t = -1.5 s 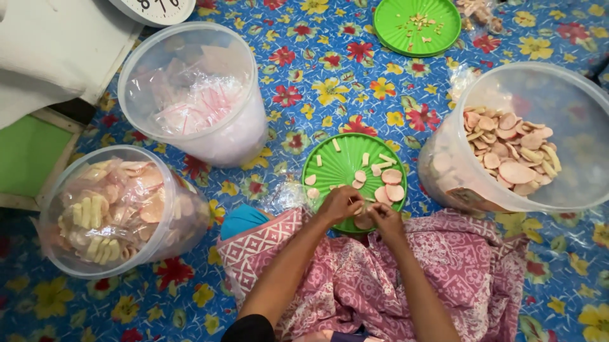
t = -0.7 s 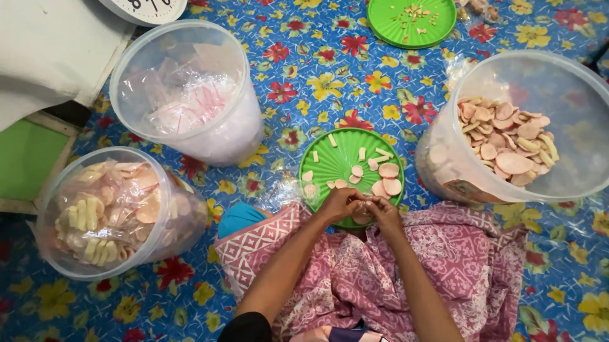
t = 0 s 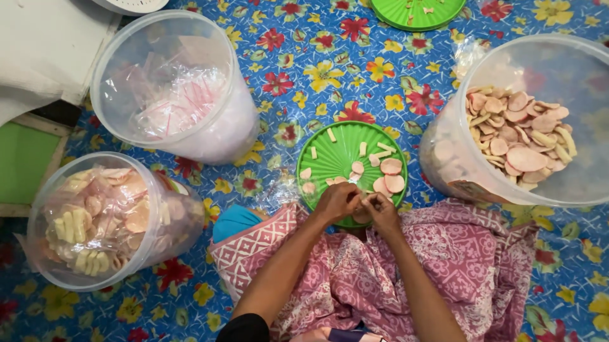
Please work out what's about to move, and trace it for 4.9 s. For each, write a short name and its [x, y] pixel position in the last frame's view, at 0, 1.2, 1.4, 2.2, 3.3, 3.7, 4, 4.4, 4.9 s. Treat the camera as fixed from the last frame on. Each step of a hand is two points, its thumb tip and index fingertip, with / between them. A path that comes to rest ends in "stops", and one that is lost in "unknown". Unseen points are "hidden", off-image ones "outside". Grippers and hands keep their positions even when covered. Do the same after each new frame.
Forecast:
small clear plastic bag: [361, 204] [360, 204] [361, 202] [359, 201] [350, 180] [350, 182] [350, 190] [356, 198] [358, 200]
pale yellow stick cracker: [383, 155] [383, 155] [383, 155] [383, 155] [379, 159] [379, 161] [371, 194] [366, 198] [363, 198]
left hand: [361, 198]/[359, 196] [358, 202]/[358, 184] [360, 200]/[361, 186] [359, 204]/[362, 188] [346, 178]/[344, 175] [345, 178]/[344, 174] [346, 186]/[345, 181] [351, 198]/[350, 193] [355, 204]/[357, 187]
right hand: [363, 201]/[364, 199] [368, 202]/[370, 192] [366, 203]/[366, 196] [364, 204]/[363, 198] [386, 163]/[385, 155] [385, 166]/[388, 159] [378, 200]/[381, 193] [372, 202]/[376, 193] [372, 202]/[376, 194]

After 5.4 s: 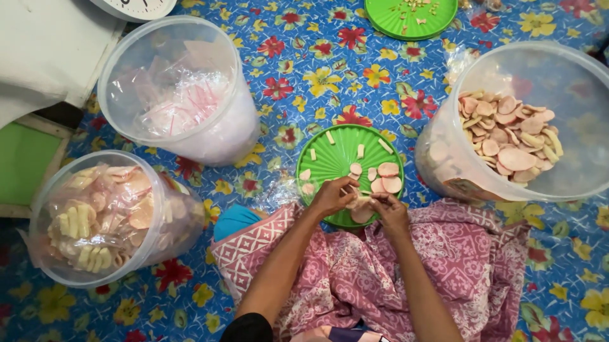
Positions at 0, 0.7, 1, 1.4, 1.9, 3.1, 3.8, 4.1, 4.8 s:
small clear plastic bag: [360, 200] [360, 200] [360, 201] [359, 201] [356, 201] [350, 171] [359, 182] [360, 192] [360, 196]
pale yellow stick cracker: [361, 150] [361, 150] [361, 150] [361, 150] [361, 150] [361, 152] [376, 189] [371, 194] [369, 196]
left hand: [354, 196]/[359, 185] [359, 193]/[364, 179] [356, 194]/[361, 181] [352, 195]/[359, 187] [342, 193]/[355, 171] [345, 178]/[346, 169] [350, 187]/[352, 178] [350, 196]/[355, 186] [354, 201]/[359, 187]
right hand: [371, 200]/[374, 194] [362, 200]/[365, 193] [370, 197]/[372, 193] [373, 197]/[376, 194] [367, 204]/[381, 188] [364, 158]/[359, 146] [381, 193]/[386, 188] [378, 198]/[383, 192] [376, 200]/[379, 193]

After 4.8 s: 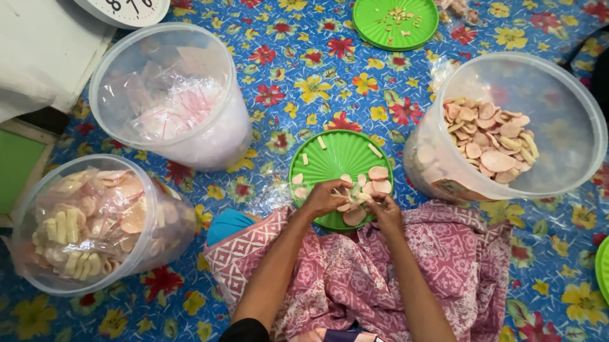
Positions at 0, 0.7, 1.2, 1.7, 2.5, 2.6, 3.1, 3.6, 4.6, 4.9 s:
small clear plastic bag: [354, 197] [352, 196] [352, 197] [353, 200] [348, 206] [350, 206] [348, 208] [347, 205] [350, 196] [349, 196]
left hand: [349, 201]/[353, 187] [348, 202]/[353, 180] [349, 200]/[353, 174] [351, 202]/[354, 193] [349, 194]/[349, 194] [349, 193]/[350, 193] [351, 192]/[353, 188] [355, 196]/[354, 193] [350, 199]/[349, 175] [350, 195]/[349, 173]
right hand: [369, 200]/[372, 194] [366, 197]/[369, 191] [362, 198]/[365, 191] [354, 206]/[362, 186] [353, 207]/[355, 199] [350, 212]/[355, 194] [356, 203]/[358, 195] [357, 201]/[357, 194] [361, 204]/[364, 200] [357, 205]/[361, 193]

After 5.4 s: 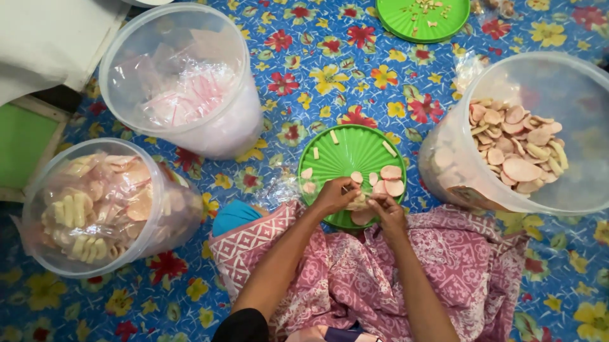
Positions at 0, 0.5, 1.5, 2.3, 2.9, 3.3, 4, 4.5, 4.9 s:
small clear plastic bag: [360, 200] [361, 195] [323, 156] [358, 196] [361, 200] [361, 203] [360, 203] [359, 204] [360, 210]
pale yellow stick cracker: [316, 153] [316, 153] [334, 159] [369, 197] [367, 197] [363, 197] [363, 196] [361, 197] hidden
left hand: [359, 193]/[359, 188] [354, 186]/[358, 177] [319, 147]/[317, 143] [355, 191]/[355, 185] [357, 198]/[361, 190] [360, 202]/[361, 193] [358, 199]/[358, 192] [357, 196]/[359, 191] [353, 200]/[352, 198]
right hand: [371, 200]/[373, 194] [376, 191]/[377, 188] [328, 173]/[331, 168] [376, 201]/[377, 195] [374, 202]/[375, 195] [371, 200]/[372, 193] [374, 197]/[376, 193] [367, 202]/[380, 189] [372, 202]/[383, 189]

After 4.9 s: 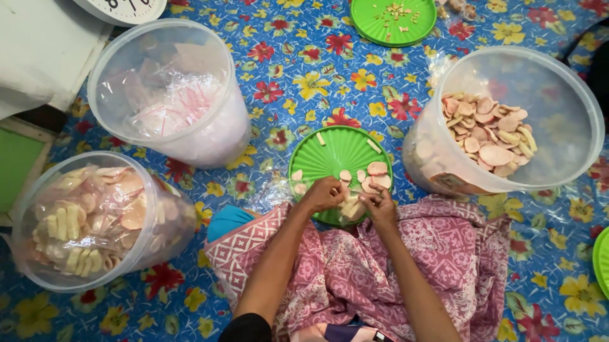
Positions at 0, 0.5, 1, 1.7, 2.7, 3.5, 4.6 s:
small clear plastic bag: [351, 205] [349, 203] [350, 199] [351, 190] [344, 176] [349, 189] [349, 194]
long pale yellow stick cracker: [374, 146] [374, 146] [374, 146] [374, 146] [367, 154] [362, 194] [352, 191]
left hand: [343, 196]/[342, 195] [351, 194]/[350, 192] [348, 194]/[347, 191] [345, 187]/[347, 177] [341, 179]/[341, 169] [344, 189]/[344, 181] [350, 203]/[350, 186]
right hand: [361, 197]/[371, 184] [358, 199]/[365, 183] [358, 196]/[364, 177] [366, 190]/[373, 176] [371, 161]/[370, 153] [365, 198]/[366, 192] [358, 198]/[361, 192]

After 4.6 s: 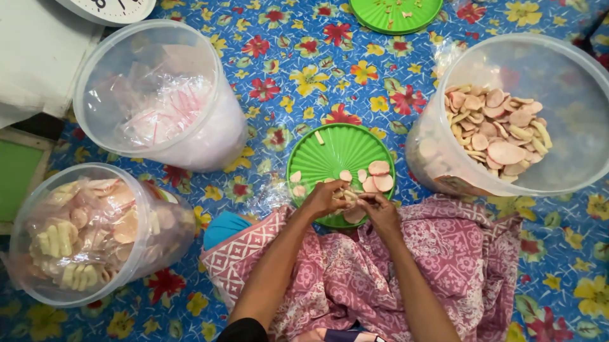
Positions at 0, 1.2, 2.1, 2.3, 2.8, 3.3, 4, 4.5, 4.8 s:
left hand: [350, 207]/[349, 189] [342, 192]/[344, 182] [351, 199]/[350, 175] [349, 194]/[349, 177] [351, 199]/[348, 182] [350, 203]/[350, 191] [350, 197]/[352, 189] [350, 198]/[347, 196] [347, 191]/[346, 193]

